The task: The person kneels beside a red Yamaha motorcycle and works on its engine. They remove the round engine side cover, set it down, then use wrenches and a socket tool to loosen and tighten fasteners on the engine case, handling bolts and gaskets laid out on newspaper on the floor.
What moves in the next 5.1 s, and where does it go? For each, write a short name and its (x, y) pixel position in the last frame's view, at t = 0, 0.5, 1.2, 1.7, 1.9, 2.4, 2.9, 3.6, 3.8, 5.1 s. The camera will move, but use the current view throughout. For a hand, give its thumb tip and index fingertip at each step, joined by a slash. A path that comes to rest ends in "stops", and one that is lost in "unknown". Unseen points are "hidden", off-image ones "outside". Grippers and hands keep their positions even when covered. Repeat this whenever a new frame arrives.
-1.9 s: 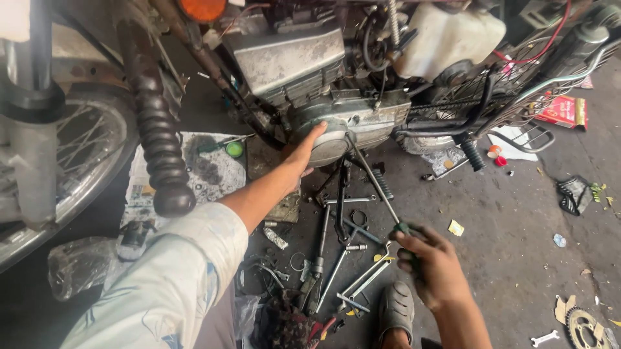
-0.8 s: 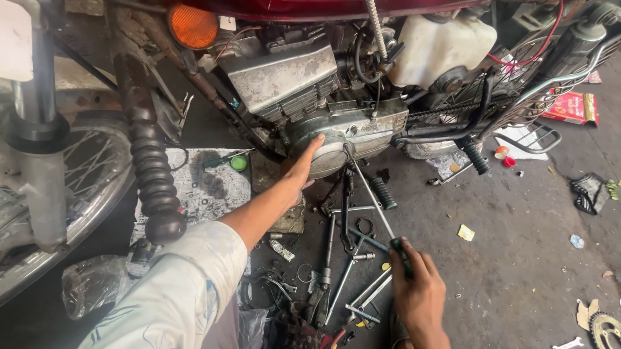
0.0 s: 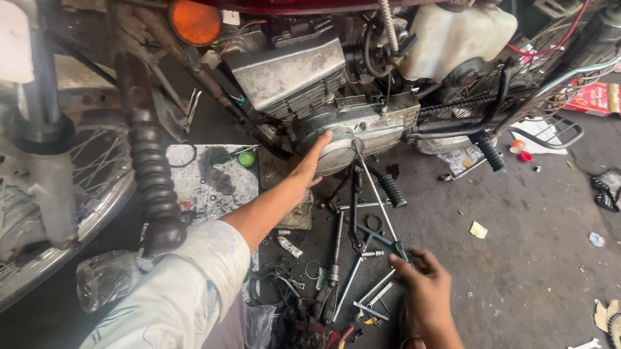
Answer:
long green-handled screwdriver: (383, 211) (384, 204) (380, 202) (372, 236) (362, 307) (328, 326) (328, 322) outside stops
greasy dark red rag: (310, 335) (310, 335) (310, 335) (310, 335) (310, 335) (310, 335) (310, 335) (309, 326) stops
left hand: (328, 137)/(320, 145) (323, 136)/(316, 146) (329, 140)/(321, 149) (326, 142)/(320, 148) (327, 141)/(319, 150) (325, 140)/(314, 148) (295, 146)/(297, 166) (186, 269)/(186, 252) (183, 272)/(187, 256) (192, 219)/(193, 215)
right hand: (405, 249)/(404, 250) (409, 247)/(408, 245) (393, 218)/(393, 217) (381, 235)/(380, 248) (369, 309)/(366, 311) (347, 348)/(345, 343) (344, 338)/(339, 336) (303, 337)/(308, 338) (309, 323)/(315, 324) (319, 300)/(322, 298)

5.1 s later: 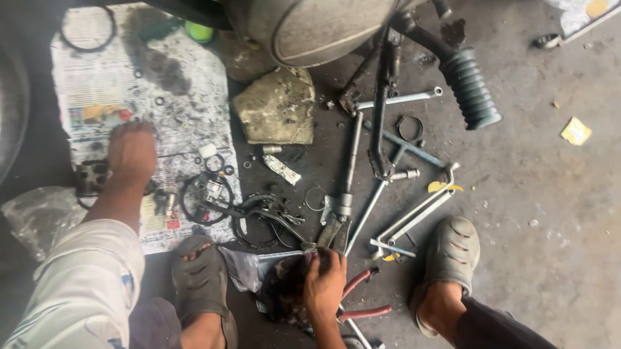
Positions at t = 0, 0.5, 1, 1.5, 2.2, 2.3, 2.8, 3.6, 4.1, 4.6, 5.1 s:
greasy dark red rag: (293, 294) (306, 295) (303, 284) (258, 345) stops
engine cover bolt: hidden hidden hidden (194, 268) (219, 288) (222, 287) (236, 270) (287, 86) (279, 86) (266, 73) (262, 69)
left hand: (144, 138)/(147, 131) (185, 158)/(198, 149) outside (202, 275)/(206, 266) (225, 271)/(218, 277) (226, 273)/(221, 281) (224, 251)/(225, 267) (205, 250)/(220, 255) (201, 253)/(209, 246) (199, 249)/(213, 252) (199, 246)/(218, 245)
right hand: (317, 254)/(321, 250) (354, 253)/(360, 249) (338, 241)/(348, 242) (247, 257)/(249, 249) (208, 310)/(223, 291) (216, 304)/(229, 288) (241, 274)/(253, 255) (301, 94)/(283, 103) (299, 93)/(276, 104) (272, 83)/(274, 87) (263, 78)/(266, 91)

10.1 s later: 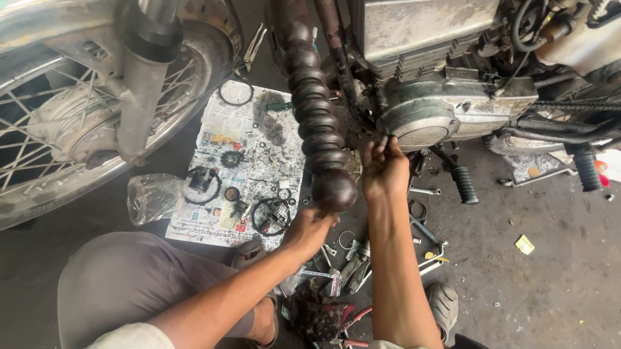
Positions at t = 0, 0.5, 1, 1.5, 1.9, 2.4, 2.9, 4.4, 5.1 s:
engine cover bolt: (385, 138) (387, 134) (388, 135) (388, 135) (391, 136) (389, 135) (388, 129) (384, 123) (393, 121)
left hand: (336, 216)/(334, 224) (341, 208)/(335, 227) (342, 208)/(336, 228) (342, 210)/(335, 231) (343, 210)/(338, 230) (342, 210)/(336, 231) (337, 210)/(333, 229) (338, 306)/(322, 293) outside/(323, 333)
right hand: (397, 139)/(387, 139) (396, 136)/(385, 135) (396, 138)/(386, 134) (398, 141)/(387, 138) (395, 134)/(386, 138) (389, 135)/(382, 140) (390, 134)/(378, 135) (389, 122)/(387, 130) (401, 123)/(393, 123)

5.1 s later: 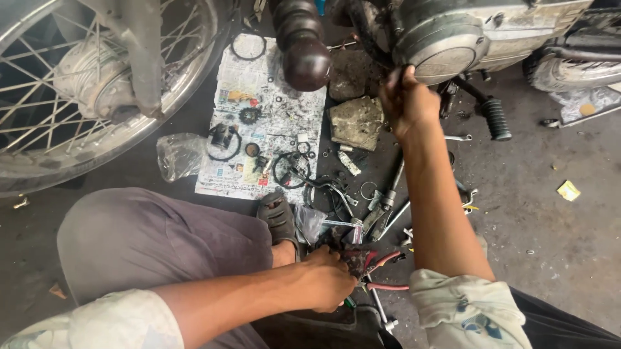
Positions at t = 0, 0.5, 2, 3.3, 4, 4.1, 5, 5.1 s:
right hand: (413, 70)/(404, 69) (414, 72)/(400, 72) (408, 73)/(401, 83) (413, 78)/(412, 83) (416, 75)/(414, 79) (418, 77)/(411, 80) (415, 69)/(411, 66) (412, 69)/(409, 64)

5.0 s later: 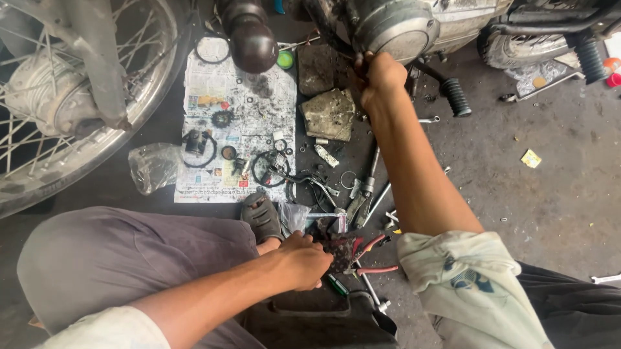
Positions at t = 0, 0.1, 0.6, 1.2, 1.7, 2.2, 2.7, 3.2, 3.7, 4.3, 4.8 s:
greasy dark red rag: (339, 252) (339, 252) (339, 252) (339, 252) (339, 252) (334, 236) (334, 212) (346, 181) (346, 117) (342, 101) (344, 93)
engine cover bolt: (368, 54) (366, 53) (364, 56) (364, 55) (362, 50) hidden hidden hidden hidden (363, 70) (364, 68)
small dark pliers: (385, 238) (385, 238) (385, 238) (385, 238) (385, 238) (385, 238) (386, 233) (387, 230) (371, 123) (363, 90) (366, 89)
left hand: (316, 287)/(316, 267) (315, 285)/(317, 266) (313, 291)/(316, 270) (314, 288)/(313, 269) (316, 286)/(316, 267) (312, 286)/(316, 263) (324, 223)/(324, 202) (358, 193)/(338, 203) (350, 126)/(351, 118) (367, 78)/(356, 80) (365, 76)/(355, 77)
right hand: (373, 53)/(369, 51) (370, 54)/(367, 49) (379, 52)/(376, 57) (369, 64)/(363, 54) (372, 59)/(363, 52) (323, 244)/(338, 215) (338, 205)/(321, 208) (388, 236)/(396, 230) (377, 131)/(373, 132) (365, 89)/(362, 88) (364, 87)/(362, 94)

